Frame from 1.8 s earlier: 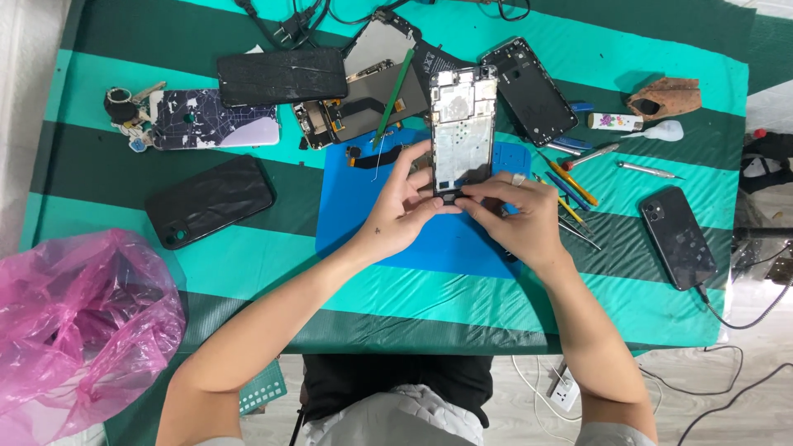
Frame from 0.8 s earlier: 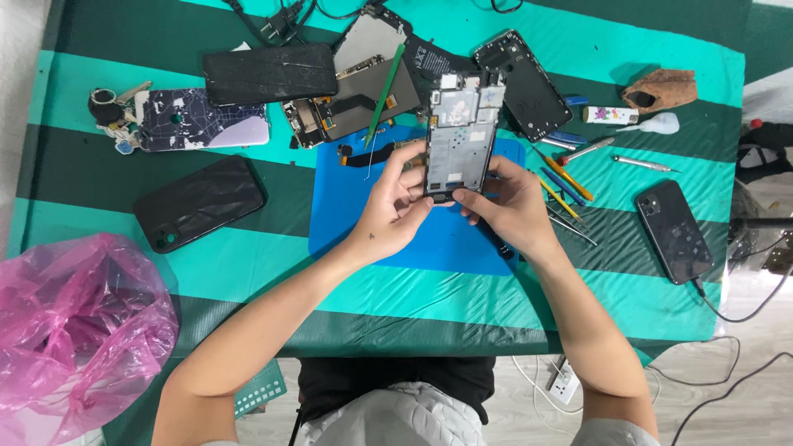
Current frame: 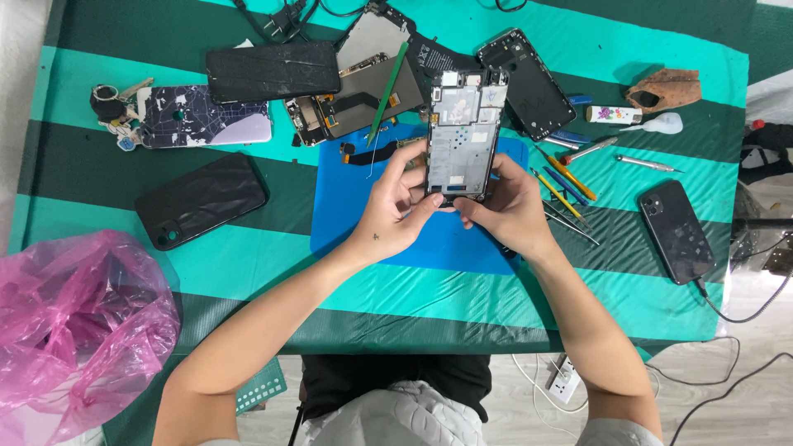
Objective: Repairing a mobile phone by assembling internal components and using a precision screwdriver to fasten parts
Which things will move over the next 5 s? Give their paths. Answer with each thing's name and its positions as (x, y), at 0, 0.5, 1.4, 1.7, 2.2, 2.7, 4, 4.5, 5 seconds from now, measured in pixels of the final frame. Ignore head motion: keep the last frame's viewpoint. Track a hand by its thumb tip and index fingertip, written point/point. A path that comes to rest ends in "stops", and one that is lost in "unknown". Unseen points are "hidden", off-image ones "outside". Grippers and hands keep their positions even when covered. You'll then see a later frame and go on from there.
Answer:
silver phone mid-frame: (463, 138) (462, 140) (416, 111) (411, 110) (421, 109) (427, 112) (434, 117) (427, 114) (433, 117)
small green circuit board: hidden hidden (494, 203) (494, 201) (490, 190) (464, 186) (452, 183) stops
left hand: (439, 196)/(435, 139) (444, 200)/(433, 143) (421, 175)/(393, 120) (424, 175)/(390, 122) (430, 178)/(399, 123) (427, 181)/(404, 127) (443, 193)/(412, 130) (439, 186)/(405, 125) (440, 191)/(408, 123)
right hand: (454, 204)/(466, 175) (452, 205)/(467, 182) (522, 164)/(520, 153) (499, 204)/(499, 197) (502, 198)/(490, 179) (472, 186)/(479, 174) (456, 183)/(475, 171) (462, 185)/(474, 167) (467, 186)/(468, 165)

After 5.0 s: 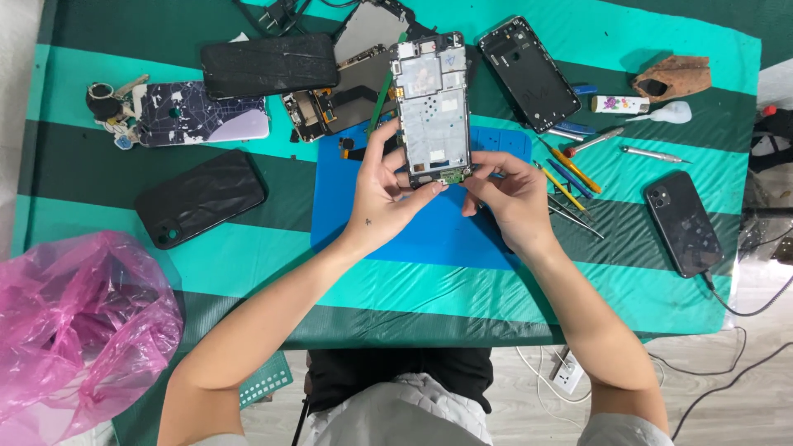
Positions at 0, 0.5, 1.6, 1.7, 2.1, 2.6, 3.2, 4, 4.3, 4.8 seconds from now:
silver phone mid-frame: (432, 110) (421, 115) (422, 117) (424, 117) (439, 129) (445, 121) (436, 117) stops
small green circuit board: (451, 177) (445, 180) (444, 183) (444, 184) (446, 194) (451, 185) (445, 183) (448, 182) (443, 186) (442, 189)
left hand: (441, 186)/(407, 117) (438, 183)/(399, 123) (440, 181)/(420, 133) (439, 180)/(422, 136) (440, 190)/(430, 146) (437, 192)/(426, 127) (432, 191)/(410, 118) (434, 193)/(395, 108) stops
right hand: (468, 179)/(469, 159) (454, 188)/(455, 165) (454, 190)/(448, 171) (454, 190)/(448, 171) (451, 193)/(457, 183) (461, 180)/(466, 167) (455, 182)/(462, 146) (460, 190)/(459, 158) (455, 197)/(457, 165) (457, 199)/(458, 168)

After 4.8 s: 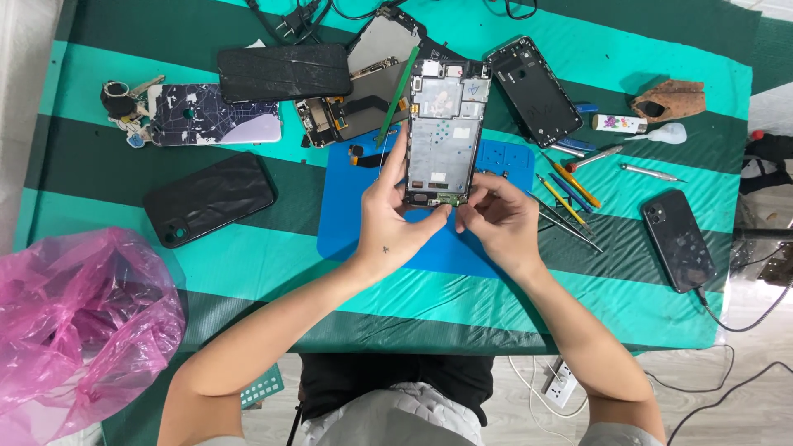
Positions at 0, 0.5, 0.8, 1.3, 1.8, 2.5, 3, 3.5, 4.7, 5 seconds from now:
silver phone mid-frame: (445, 131) (457, 130) (458, 136) (458, 134) (462, 125) (419, 103) (425, 106) (436, 111) (438, 116) (420, 122)
small green circuit board: (450, 198) (460, 208) (462, 215) (456, 212) (453, 201) (421, 171) (423, 173) (435, 178) stops
black precision screwdriver: hidden hidden hidden hidden hidden (496, 233) (496, 226) (589, 139) (551, 140) (541, 161)
left hand: (448, 207)/(404, 121) (463, 222)/(414, 130) (466, 230)/(415, 135) (461, 222)/(415, 130) (457, 211)/(418, 129) (425, 174)/(383, 113) (427, 175)/(387, 114) (439, 186)/(401, 126) (443, 189)/(409, 137) (443, 191)/(409, 152)
right hand: (463, 209)/(465, 179) (466, 218)/(472, 188) (470, 227)/(474, 194) (469, 223)/(468, 195) (459, 214)/(469, 179) (523, 183)/(517, 181) (485, 231)/(486, 209) (566, 130)/(607, 115) (545, 139)/(582, 114) (546, 159)/(594, 125)

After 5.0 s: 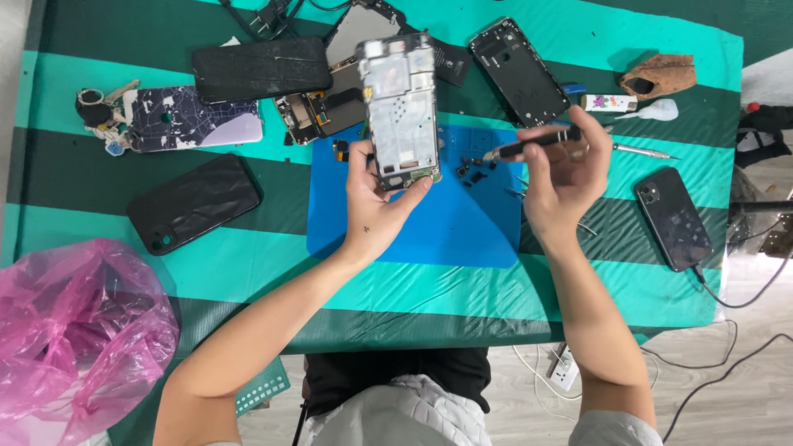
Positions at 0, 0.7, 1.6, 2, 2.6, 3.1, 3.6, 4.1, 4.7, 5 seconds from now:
silver phone mid-frame: (401, 113) (398, 119) (398, 121) (398, 119) (405, 124) (418, 128) (419, 128) (417, 127) stops
black precision screwdriver: (527, 146) (500, 173) (495, 175) (489, 181) (473, 193) (468, 197) (463, 198) stops
left hand: (429, 182)/(393, 145) (425, 181)/(396, 137) (429, 182)/(402, 138) (429, 181)/(400, 138) (430, 185)/(403, 143) (435, 191)/(416, 148) stops
right hand: (532, 144)/(578, 106) (503, 177)/(538, 147) (495, 179)/(525, 156) (491, 184)/(517, 166) (466, 199)/(483, 180) (464, 199)/(469, 183) (454, 211)/(464, 200) (462, 205)/(463, 201) stops

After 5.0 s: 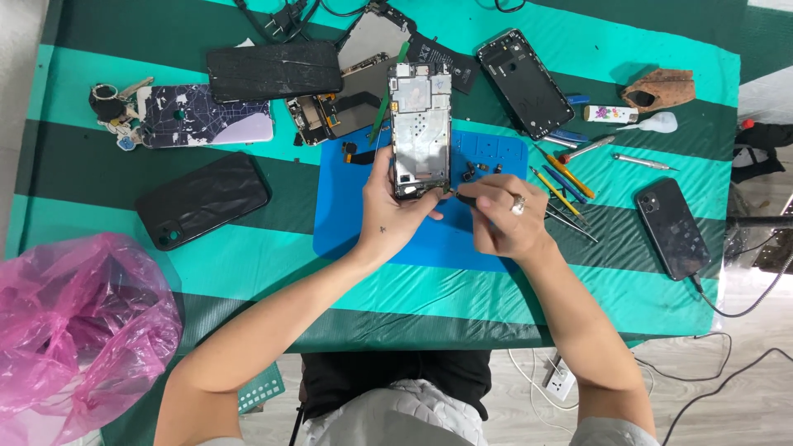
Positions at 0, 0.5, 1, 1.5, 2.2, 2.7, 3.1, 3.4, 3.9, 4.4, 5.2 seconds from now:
silver phone mid-frame: (420, 130) (421, 130) (423, 130) (414, 122) (415, 122) (459, 133) (447, 136) (443, 130) (441, 129) (440, 130) (434, 128)
small green circuit board: (432, 186) (433, 185) (433, 187) (432, 181) (430, 180) (443, 193) (450, 198) (451, 193) (452, 191) stops
black precision screwdriver: (468, 199) (467, 201) (467, 204) (555, 135) (535, 135) (548, 158) (513, 185) (502, 195) (491, 202) (484, 206) (508, 158)
left hand: (438, 191)/(420, 151) (437, 191)/(417, 150) (437, 190)/(417, 150) (436, 185)/(411, 150) (439, 184)/(410, 149) (449, 199)/(424, 137) (454, 204)/(423, 144) (449, 201)/(420, 145) (446, 198)/(418, 145) (450, 200)/(417, 144) (448, 197)/(409, 132)
right hand: (472, 204)/(471, 202) (464, 205)/(468, 209) (460, 208)/(468, 217) (544, 134)/(587, 112) (518, 131)/(552, 113) (543, 151)/(600, 116) (499, 188)/(549, 156) (488, 199)/(533, 169) (474, 206)/(508, 189) (467, 208)/(492, 199) (508, 158)/(537, 119)

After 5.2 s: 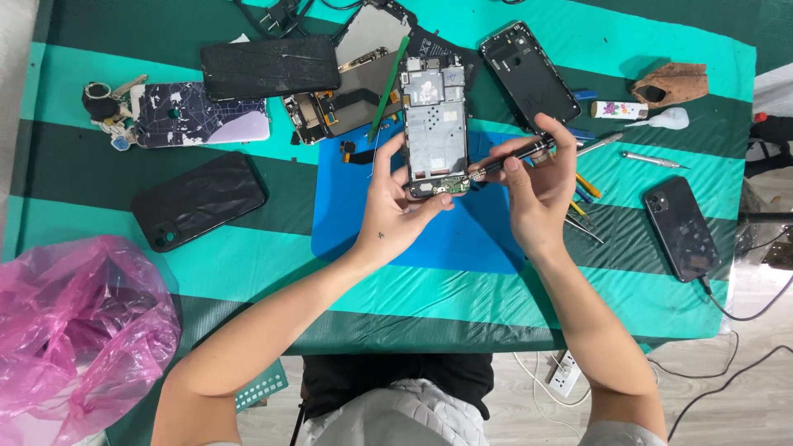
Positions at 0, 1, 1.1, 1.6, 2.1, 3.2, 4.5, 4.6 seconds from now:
black precision screwdriver: (512, 157) (508, 162) (508, 162) (508, 162) (508, 165) (521, 165) (502, 189) (499, 191)
right hand: (511, 157)/(542, 117) (503, 162)/(531, 120) (503, 162)/(532, 120) (503, 164)/(530, 121) (503, 166)/(530, 124) (517, 166)/(555, 125) (490, 191)/(521, 164) (487, 191)/(515, 168)

